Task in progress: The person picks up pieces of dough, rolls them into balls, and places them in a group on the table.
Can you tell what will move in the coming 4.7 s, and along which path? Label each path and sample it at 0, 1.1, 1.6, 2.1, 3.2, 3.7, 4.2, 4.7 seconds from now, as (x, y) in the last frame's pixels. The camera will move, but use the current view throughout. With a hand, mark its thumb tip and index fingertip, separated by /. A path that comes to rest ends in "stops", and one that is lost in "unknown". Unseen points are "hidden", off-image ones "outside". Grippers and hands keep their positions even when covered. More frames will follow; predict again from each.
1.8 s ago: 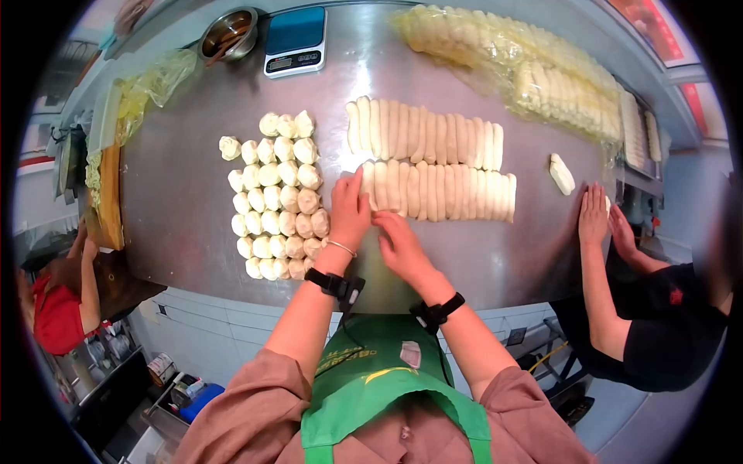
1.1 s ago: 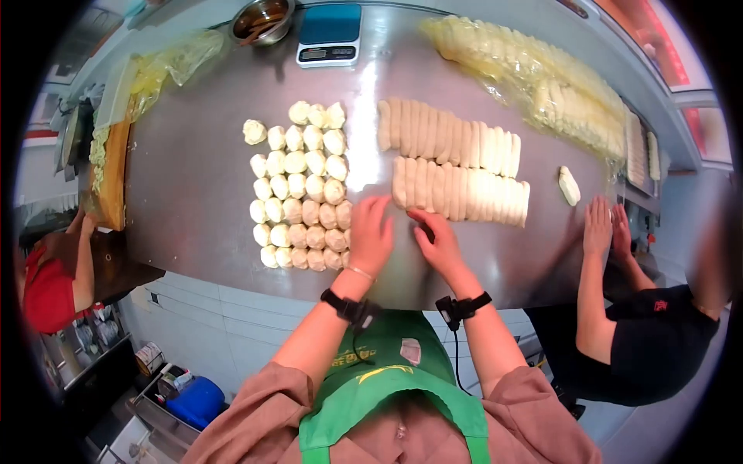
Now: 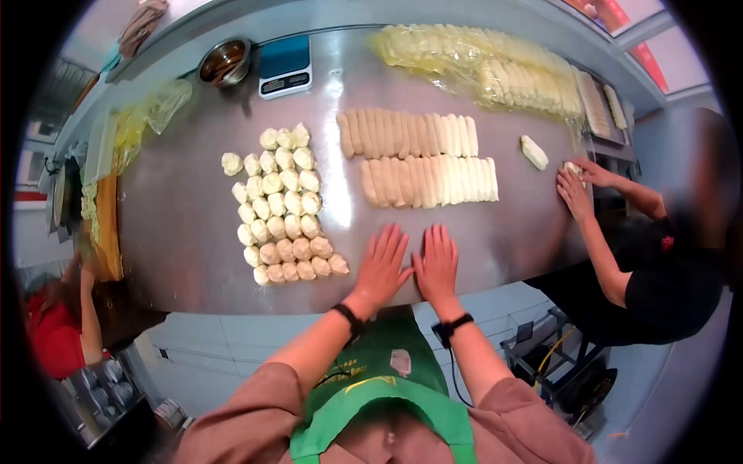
dough piece: hidden (389, 260) (382, 272) (380, 273) (344, 184) (360, 182) stops
dough piece: hidden (436, 262) (437, 274) (433, 276) (354, 182) (367, 180) (363, 184) (363, 184)
dough piece: (311, 202) (311, 202) (311, 202) (311, 202) (311, 202) (311, 202) (297, 203) (378, 247)
dough piece: (309, 181) (309, 181) (309, 181) (309, 181) (309, 181) (309, 181) (307, 179) (435, 237)
left hand: (408, 266)/(405, 233) (411, 266)/(415, 234) (399, 297)/(407, 266) (388, 287)/(396, 262) (361, 186)/(336, 172) (371, 175)/(354, 154) (318, 213)/(309, 199) (369, 250)/(369, 233)
right hand: (418, 252)/(427, 229) (418, 262)/(430, 236) (419, 287)/(427, 260) (430, 280)/(434, 259) (430, 234)/(423, 217) (424, 238)/(419, 219) (302, 178)/(313, 167) (431, 247)/(432, 230)

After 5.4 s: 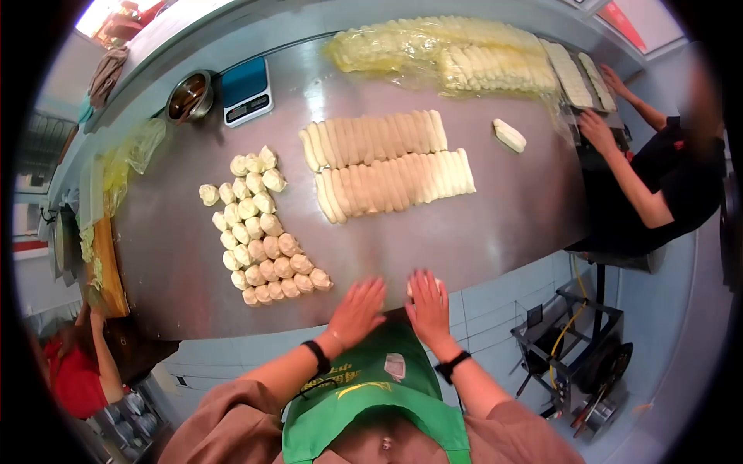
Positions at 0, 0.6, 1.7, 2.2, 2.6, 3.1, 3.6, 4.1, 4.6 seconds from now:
dough piece: (365, 300) hidden (374, 274) (305, 278) (306, 267) (258, 252) (254, 273) (265, 249) (283, 202)
dough piece: (426, 288) hidden (385, 276) (315, 276) (318, 265) (280, 243) (263, 280) (273, 259) (337, 237)
left hand: (382, 317)/(384, 283) (398, 259)/(394, 227) (372, 271)/(371, 257) (303, 267)/(312, 257) (314, 281)/(288, 238) (253, 282)/(263, 242) (237, 285)/(253, 249) (261, 274)/(272, 238) (314, 257)/(338, 233)
right hand: (408, 304)/(414, 279) (406, 250)/(415, 224) (383, 274)/(383, 263) (321, 268)/(320, 251) (288, 260)/(290, 250) (250, 248)/(257, 229) (238, 267)/(247, 254) (249, 256)/(262, 242) (328, 224)/(327, 223)

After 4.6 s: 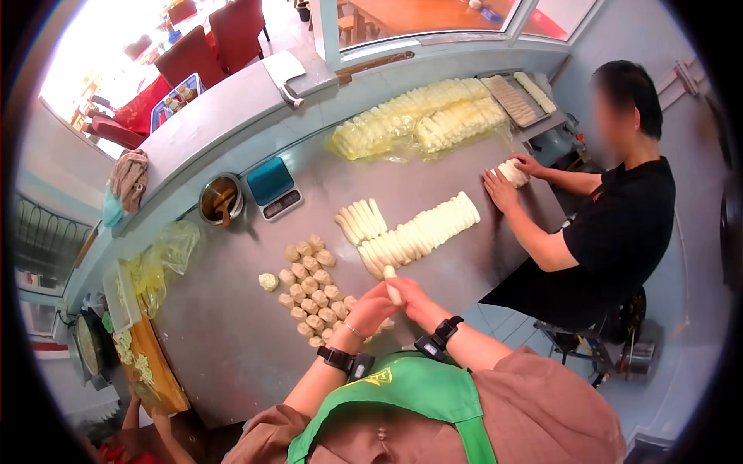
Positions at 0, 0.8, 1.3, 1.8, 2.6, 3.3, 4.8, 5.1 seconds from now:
dough piece: (344, 272) (342, 226) (350, 223) stops
dough piece: (392, 285) (388, 207) (386, 209) (392, 207) stops
dough piece: hidden hidden hidden hidden (385, 282) (402, 330) (424, 296) (427, 283)
dough piece: hidden hidden hidden (310, 243) (450, 280) (445, 309) (432, 295) (433, 282)
left hand: (392, 299)/(400, 280) (347, 226)/(332, 216) (353, 222)/(341, 209) (330, 254)/(319, 245) (389, 280)/(391, 272) (422, 334)/(421, 309) (423, 303)/(420, 285) (427, 293)/(422, 273)
right hand: (387, 277)/(382, 278) (384, 200)/(391, 185) (388, 206)/(386, 192) (309, 239)/(314, 228) (441, 275)/(443, 269) (433, 311)/(441, 292) (435, 297)/(438, 285) (433, 281)/(434, 271)

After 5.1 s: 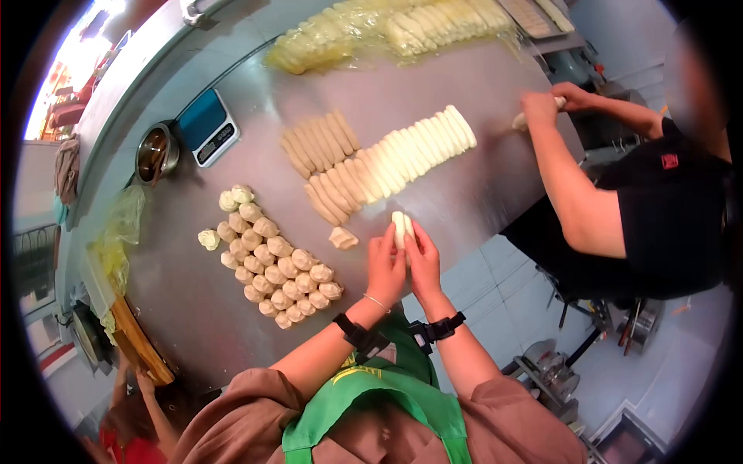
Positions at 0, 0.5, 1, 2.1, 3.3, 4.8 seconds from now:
dough piece: (399, 230) (291, 148) (296, 155) stops
dough piece: (409, 229) (366, 122) stops
dough piece: (342, 238) (342, 238) (342, 238) (328, 282) hidden (385, 252)
dough piece: hidden hidden hidden (401, 258) (417, 244) (392, 248)
left hand: (399, 245)/(391, 218) (304, 144)/(287, 129) (290, 160)/(275, 146) (335, 279)/(337, 269) (394, 286)/(390, 251) (377, 259)/(379, 240)
right hand: (407, 230)/(409, 214) (360, 110)/(365, 92) (370, 103)/(372, 96) (400, 265)/(404, 242) (408, 236)/(425, 214) (383, 258)/(396, 232)

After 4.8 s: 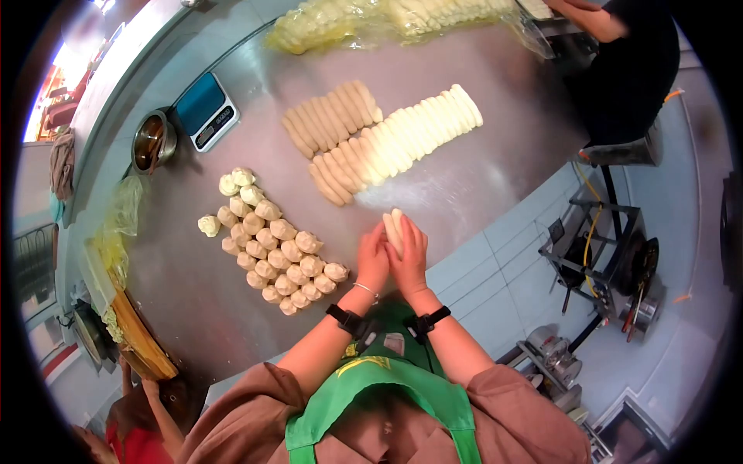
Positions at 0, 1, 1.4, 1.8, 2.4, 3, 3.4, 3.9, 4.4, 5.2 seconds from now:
dough piece: (391, 233) (294, 138) stops
dough piece: (399, 229) (373, 97) (382, 95) stops
dough piece: hidden hidden (238, 176) (237, 176) (249, 186) hidden hidden hidden (377, 229) (381, 232)
dough piece: hidden hidden (250, 195) (250, 195) (341, 208) (395, 208) (431, 209) (440, 198) (445, 194) (395, 238)
left hand: (383, 241)/(385, 221) (299, 136)/(288, 131) (304, 145)/(294, 131) (240, 174)/(227, 161) (239, 175)/(254, 167) (409, 237)/(406, 202) (410, 250)/(403, 211) (412, 236)/(401, 197) (416, 233)/(403, 192) (377, 238)/(372, 218)
right hand: (390, 238)/(404, 212) (370, 68)/(372, 63) (381, 79)/(383, 73) (269, 201)/(275, 189) (349, 200)/(343, 193) (411, 193)/(428, 169) (421, 193)/(443, 172) (427, 185)/(446, 163) (430, 183)/(449, 161) (409, 237)/(410, 219)

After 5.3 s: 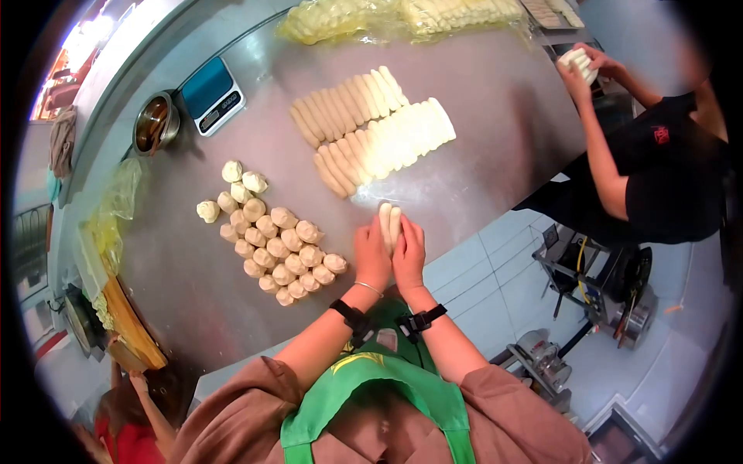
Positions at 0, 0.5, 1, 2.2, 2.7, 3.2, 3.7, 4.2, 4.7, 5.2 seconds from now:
dough piece: (385, 225) (315, 206) (306, 181) (317, 177) stops
dough piece: (396, 227) (358, 207) (319, 186) (326, 173) (321, 178) stops
dough piece: (232, 171) (232, 171) (232, 171) (232, 171) (231, 170) (212, 201) (298, 244) (331, 245) (361, 245) (387, 245)
dough piece: (254, 182) (254, 182) (254, 182) (254, 182) (254, 182) (254, 182) (341, 212) (398, 223) (443, 231) (448, 218)
left hand: (381, 233)/(377, 213) (313, 193)/(301, 178) (309, 175)/(289, 161) (333, 171)/(307, 155) (237, 167)/(223, 164) (208, 194)/(212, 184) (297, 214)/(307, 228) (398, 263)/(406, 236) (402, 267)/(407, 232) (408, 267)/(414, 228)
right hand: (403, 233)/(404, 214) (340, 194)/(332, 178) (406, 196)/(402, 181) (403, 199)/(401, 181) (402, 198)/(400, 180) (261, 187)/(263, 171) (345, 210)/(337, 196) (417, 225)/(435, 202) (430, 221)/(450, 197) (434, 210)/(455, 187)

